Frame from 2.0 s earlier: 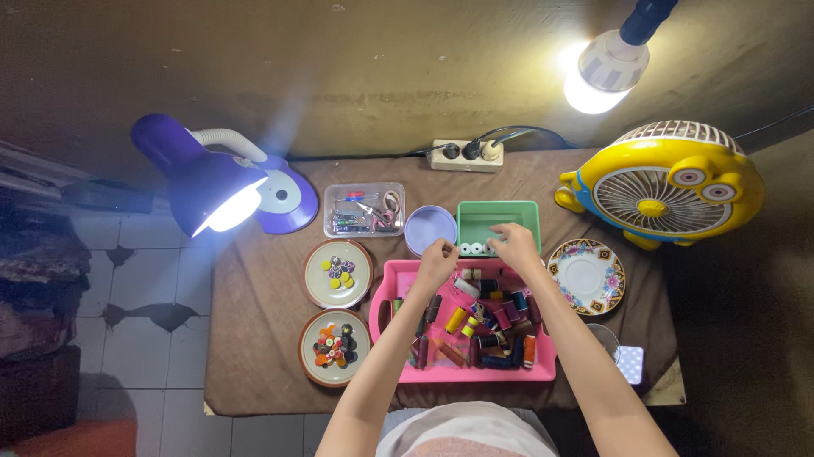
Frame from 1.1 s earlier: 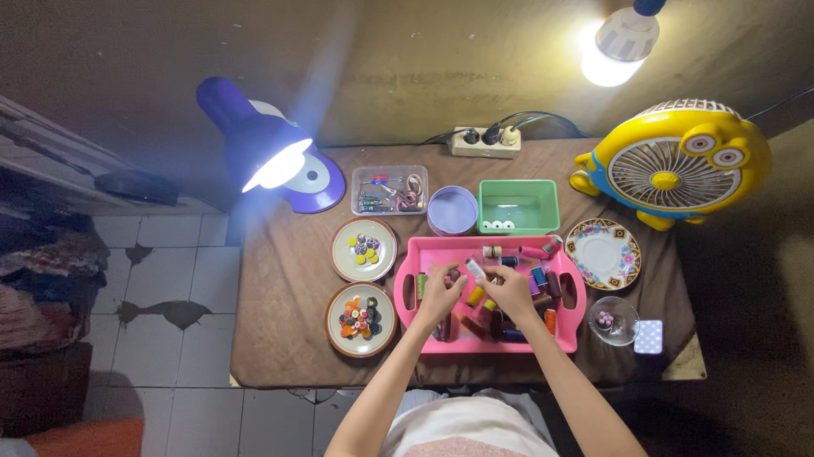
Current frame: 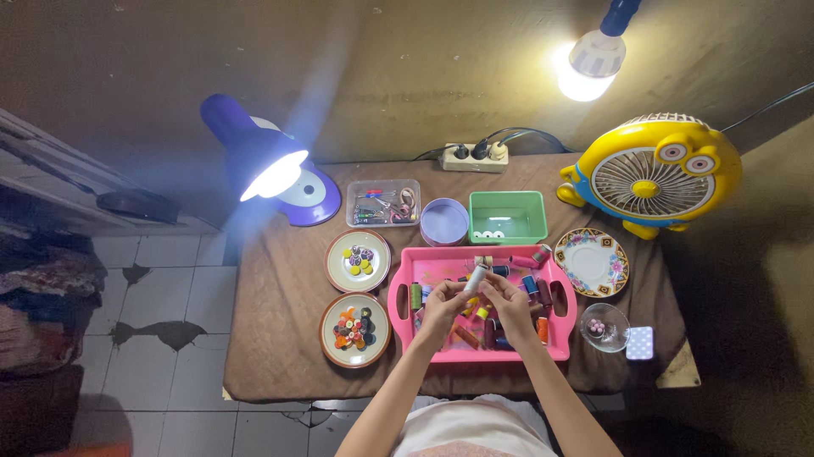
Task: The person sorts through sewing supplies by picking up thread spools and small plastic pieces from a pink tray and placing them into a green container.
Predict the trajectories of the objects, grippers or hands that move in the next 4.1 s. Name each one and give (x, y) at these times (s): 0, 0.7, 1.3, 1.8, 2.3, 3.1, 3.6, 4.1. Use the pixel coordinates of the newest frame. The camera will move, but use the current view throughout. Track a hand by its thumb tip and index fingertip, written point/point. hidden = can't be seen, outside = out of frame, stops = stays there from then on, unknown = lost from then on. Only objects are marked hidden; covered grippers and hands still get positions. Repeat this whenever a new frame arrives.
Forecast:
white thread spool: (474, 279) (487, 261) (482, 212) (473, 218) stops
lemon-yellow spool with a dark band: (483, 311) (483, 311) (483, 311) (483, 311) (483, 311) (485, 310) (511, 307) (604, 287)
left hand: (467, 290)/(466, 286) (483, 274)/(480, 272) (474, 231)/(470, 217) (475, 233)/(470, 220) (472, 251)/(468, 241) (467, 325)/(466, 308) (462, 322)/(460, 311) (469, 322)/(461, 313)
right hand: (484, 283)/(480, 272) (492, 264)/(486, 256) (484, 212)/(484, 209) (475, 222)/(478, 218) (523, 224)/(524, 222) (480, 312)/(491, 310) (516, 310)/(514, 298) (599, 291)/(622, 285)

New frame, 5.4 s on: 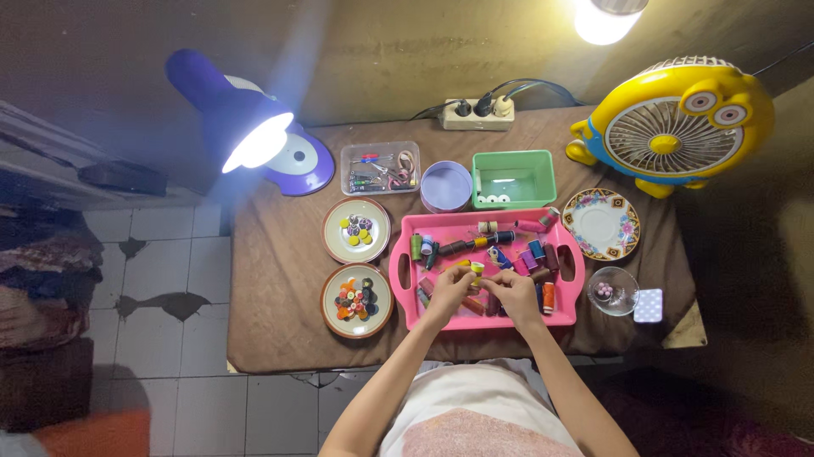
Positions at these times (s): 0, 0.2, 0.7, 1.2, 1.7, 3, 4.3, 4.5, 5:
lemon-yellow spool with a dark band: (473, 268) (463, 269) (396, 270) (366, 259) (336, 256) (430, 245) (383, 202) (384, 202) (429, 267)
mauve thread spool with white ends: hidden hidden hidden hidden hidden (477, 253) (468, 296) (468, 299) (487, 297)
left hand: (473, 272)/(477, 270) (467, 278)/(468, 273) (403, 276)/(399, 274) (377, 259)/(370, 260) (351, 249)/(347, 252) (441, 251)/(433, 249) (399, 204)/(394, 210) (399, 203)/(392, 206) (443, 269)/(432, 268)
right hand: (483, 285)/(484, 280) (473, 281)/(475, 279) (440, 281)/(443, 276) (448, 282)/(452, 277) (419, 279)/(432, 272) (473, 257)/(483, 246) (465, 297)/(463, 290) (467, 301)/(463, 292) (491, 297)/(492, 289)

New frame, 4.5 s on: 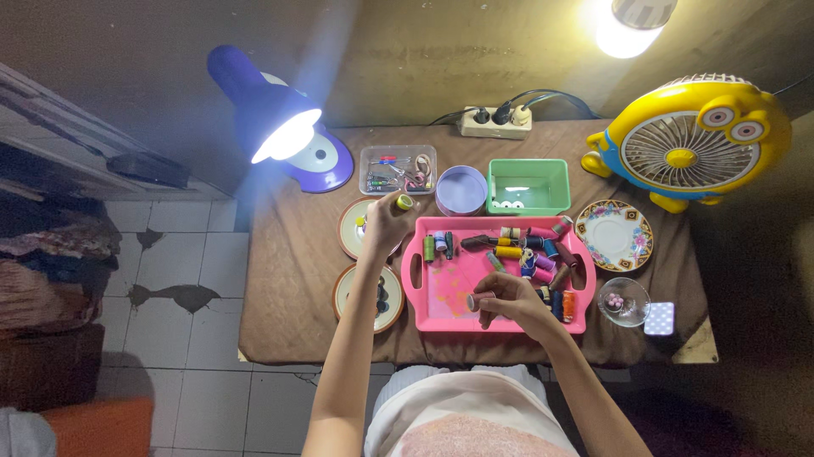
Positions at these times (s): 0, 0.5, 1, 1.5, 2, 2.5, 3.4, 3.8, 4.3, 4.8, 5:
lemon-yellow spool with a dark band: (403, 203) (441, 273) (447, 300) hidden hidden hidden (484, 269) stops
mauve thread spool with white ends: (481, 301) (500, 298) (496, 293) (495, 290) (502, 276) (489, 297) (492, 287) (498, 290) (488, 320) (499, 296) (496, 315)
left hand: (418, 204)/(411, 207) (454, 274)/(444, 273) (451, 302)/(448, 294) (486, 293)/(489, 288) (488, 299)/(489, 294) (485, 279)/(484, 277) (486, 284)/(485, 281) (497, 305)/(503, 299) (485, 305)/(486, 302) (499, 318)/(501, 318) (490, 315)/(490, 313)
right hand: (480, 303)/(476, 294) (505, 299)/(505, 291) (499, 292)/(500, 287) (501, 286)/(500, 284) (504, 275)/(505, 273) (495, 294)/(491, 290) (496, 299)/(493, 284) (511, 299)/(514, 286) (499, 324)/(497, 311) (508, 306)/(513, 295) (502, 323)/(503, 312)

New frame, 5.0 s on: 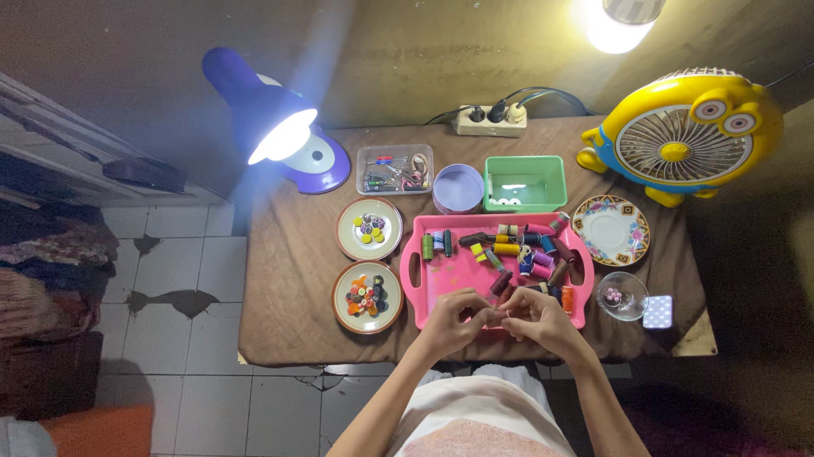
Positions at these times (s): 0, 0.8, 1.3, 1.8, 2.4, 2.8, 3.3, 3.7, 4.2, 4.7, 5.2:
mauve thread spool with white ends: (496, 315) (491, 338) (506, 322) (522, 341) (535, 323) (546, 349) (534, 323) (516, 313) (510, 270) (508, 282) (508, 261)
left hand: (491, 314)/(491, 313) (488, 326)/(488, 324) (502, 337)/(509, 331) (518, 335)/(516, 333) (531, 339)/(531, 336) (540, 340)/(536, 338) (533, 332)/(538, 327) (513, 315)/(515, 311) (508, 286)/(512, 278) (503, 272)/(502, 268) (505, 278)/(505, 274)
right hand: (503, 322)/(504, 311) (500, 340)/(502, 329) (516, 329)/(521, 321) (525, 346)/(529, 338) (543, 329)/(547, 320) (550, 350)/(551, 341) (545, 330)/(547, 319) (521, 319)/(520, 308) (522, 280)/(524, 271) (517, 283)/(516, 275) (516, 270)/(520, 261)

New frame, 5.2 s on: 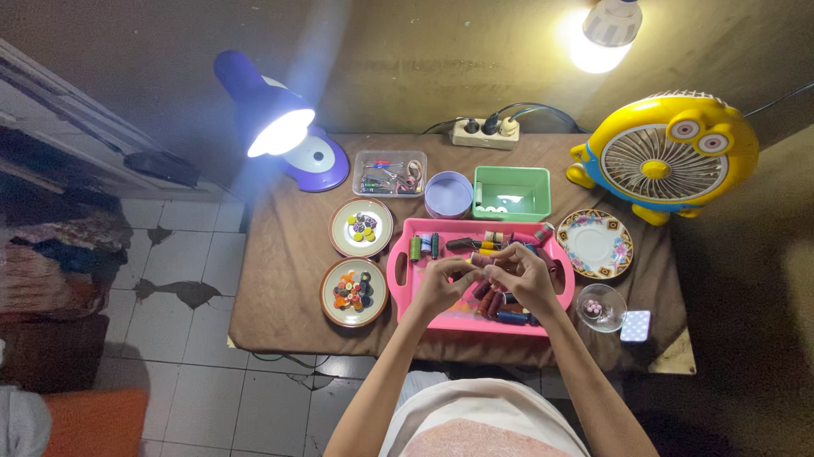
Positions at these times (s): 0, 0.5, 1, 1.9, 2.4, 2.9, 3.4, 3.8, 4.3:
mauve thread spool with white ends: (482, 260) (483, 286) (489, 262) (488, 268) (490, 260) (483, 283) (487, 265) (486, 264) (481, 280)
right hand: (489, 269)/(494, 261) (493, 285)/(494, 280) (497, 270)/(501, 263) (495, 276)/(496, 267) (503, 268)/(506, 261) (492, 286)/(494, 277) (495, 272)/(499, 264) (499, 269)/(501, 261) (491, 283)/(494, 274)

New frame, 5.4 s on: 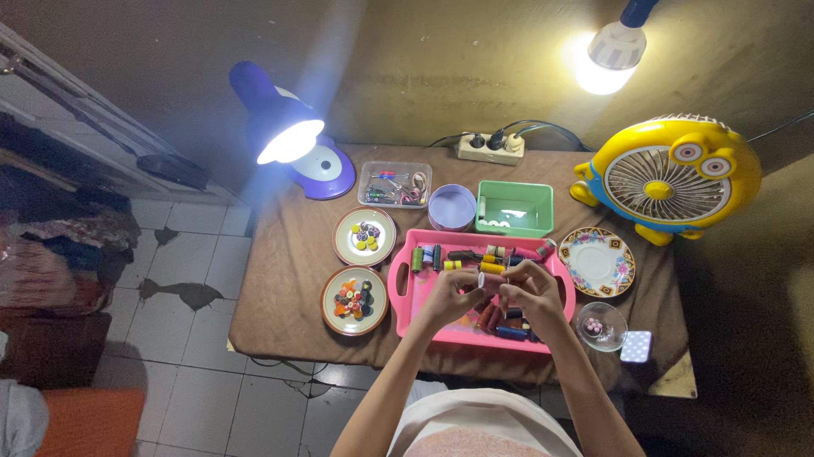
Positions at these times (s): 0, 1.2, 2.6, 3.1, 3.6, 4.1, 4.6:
mauve thread spool with white ends: (491, 282) (490, 295) (493, 294) (495, 273) (491, 301) (497, 291) (502, 275)
right hand: (504, 288)/(506, 278) (499, 295)/(502, 287) (501, 297)/(505, 289) (505, 283)/(510, 274) (505, 304)/(506, 294) (502, 296)/(505, 286) (513, 283)/(515, 274)

